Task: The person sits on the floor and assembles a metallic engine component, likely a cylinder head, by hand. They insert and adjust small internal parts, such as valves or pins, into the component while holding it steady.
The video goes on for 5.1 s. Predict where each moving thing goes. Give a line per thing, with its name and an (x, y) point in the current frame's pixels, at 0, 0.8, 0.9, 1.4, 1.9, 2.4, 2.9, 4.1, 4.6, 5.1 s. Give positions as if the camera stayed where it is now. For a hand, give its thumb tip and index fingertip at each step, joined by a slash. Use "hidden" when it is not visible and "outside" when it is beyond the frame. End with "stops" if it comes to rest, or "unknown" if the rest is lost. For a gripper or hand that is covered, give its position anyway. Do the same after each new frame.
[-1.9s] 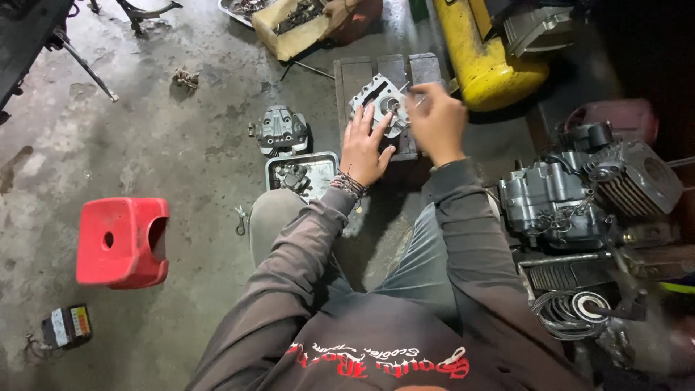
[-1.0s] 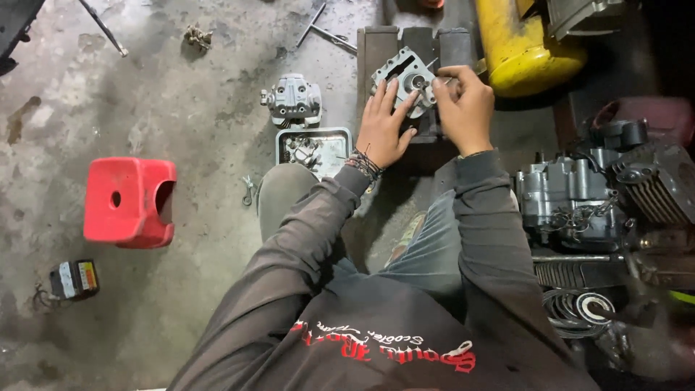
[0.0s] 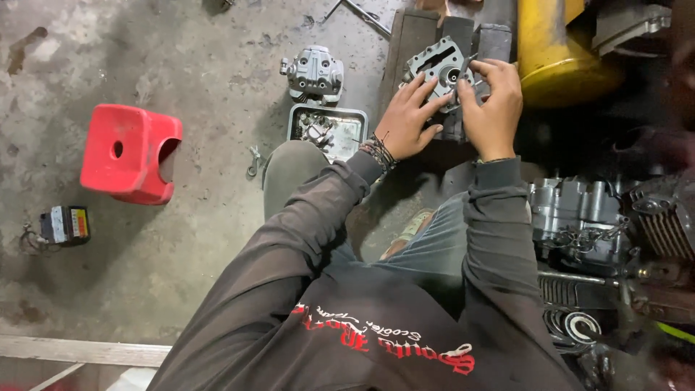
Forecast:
right hand: (464, 84)/(472, 66) (457, 89)/(464, 72) (462, 83)/(470, 85) (475, 78)/(481, 73) (454, 90)/(466, 67) (478, 87)/(494, 61) (491, 76)/(493, 69) (459, 90)/(462, 70) (487, 77)/(491, 67) (470, 81)/(472, 71)

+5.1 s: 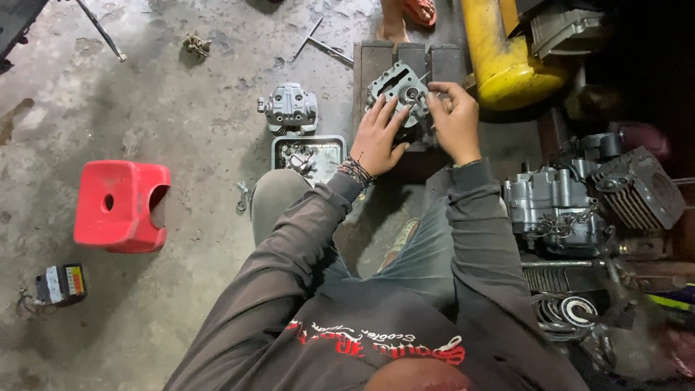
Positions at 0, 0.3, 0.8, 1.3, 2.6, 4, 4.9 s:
right hand: (429, 96)/(429, 87) (437, 89)/(442, 77) (433, 94)/(439, 74) (429, 98)/(431, 82) (436, 88)/(435, 83) (441, 84)/(437, 80) (444, 84)/(441, 80)

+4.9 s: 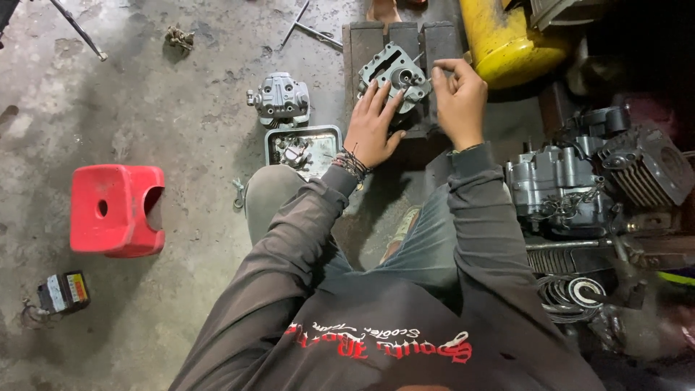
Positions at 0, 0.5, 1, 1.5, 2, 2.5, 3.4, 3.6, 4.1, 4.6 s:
metal T-handle tool: (426, 80) (424, 83) (419, 80) (413, 82) (428, 88) (426, 83) (426, 88) (426, 87) (414, 81) (412, 89)
right hand: (437, 73)/(434, 69) (435, 74)/(433, 67) (437, 74)/(440, 55) (412, 88)/(420, 61) (438, 78)/(438, 77) (433, 77)/(435, 72) (435, 79)/(438, 77) (432, 80)/(434, 77) (412, 89)/(418, 74) (401, 98)/(402, 80)

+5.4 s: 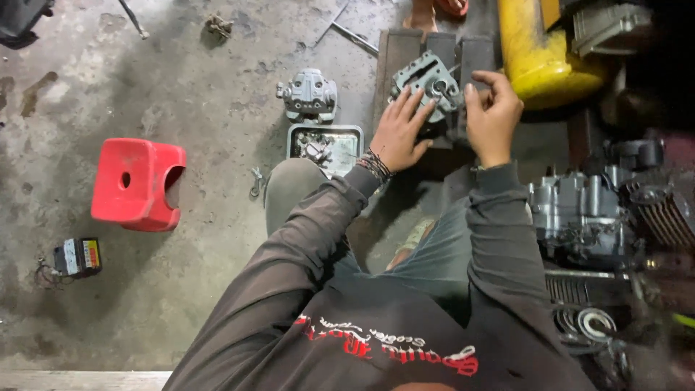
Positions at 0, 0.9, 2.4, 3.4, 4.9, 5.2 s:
right hand: (472, 91)/(473, 80) (472, 93)/(474, 81) (465, 94)/(470, 82) (455, 99)/(465, 72) (470, 92)/(471, 86) (460, 94)/(467, 78)

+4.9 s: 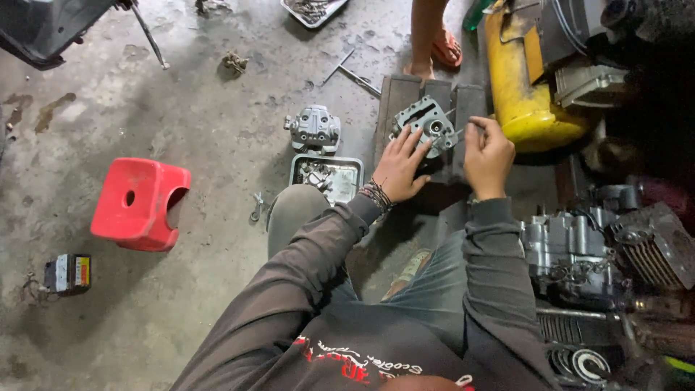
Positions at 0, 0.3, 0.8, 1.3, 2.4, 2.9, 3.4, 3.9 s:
right hand: (469, 126)/(470, 121) (460, 127)/(467, 113) (467, 127)/(466, 122) (451, 131)/(451, 124) (451, 128)/(465, 107) (443, 133)/(454, 110) (448, 130)/(466, 107) (432, 141)/(443, 121)

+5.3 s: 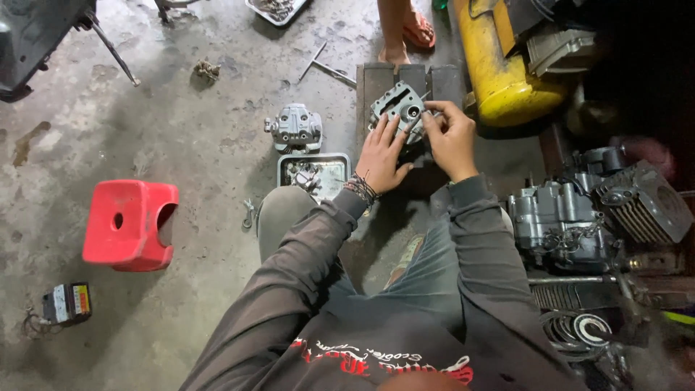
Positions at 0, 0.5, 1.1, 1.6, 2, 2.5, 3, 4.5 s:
right hand: (426, 115)/(426, 107) (429, 116)/(433, 106) (421, 117)/(423, 93) (433, 113)/(439, 104) (432, 110)/(440, 98) (428, 111)/(441, 92) (434, 111)/(440, 100) (414, 128)/(416, 100)

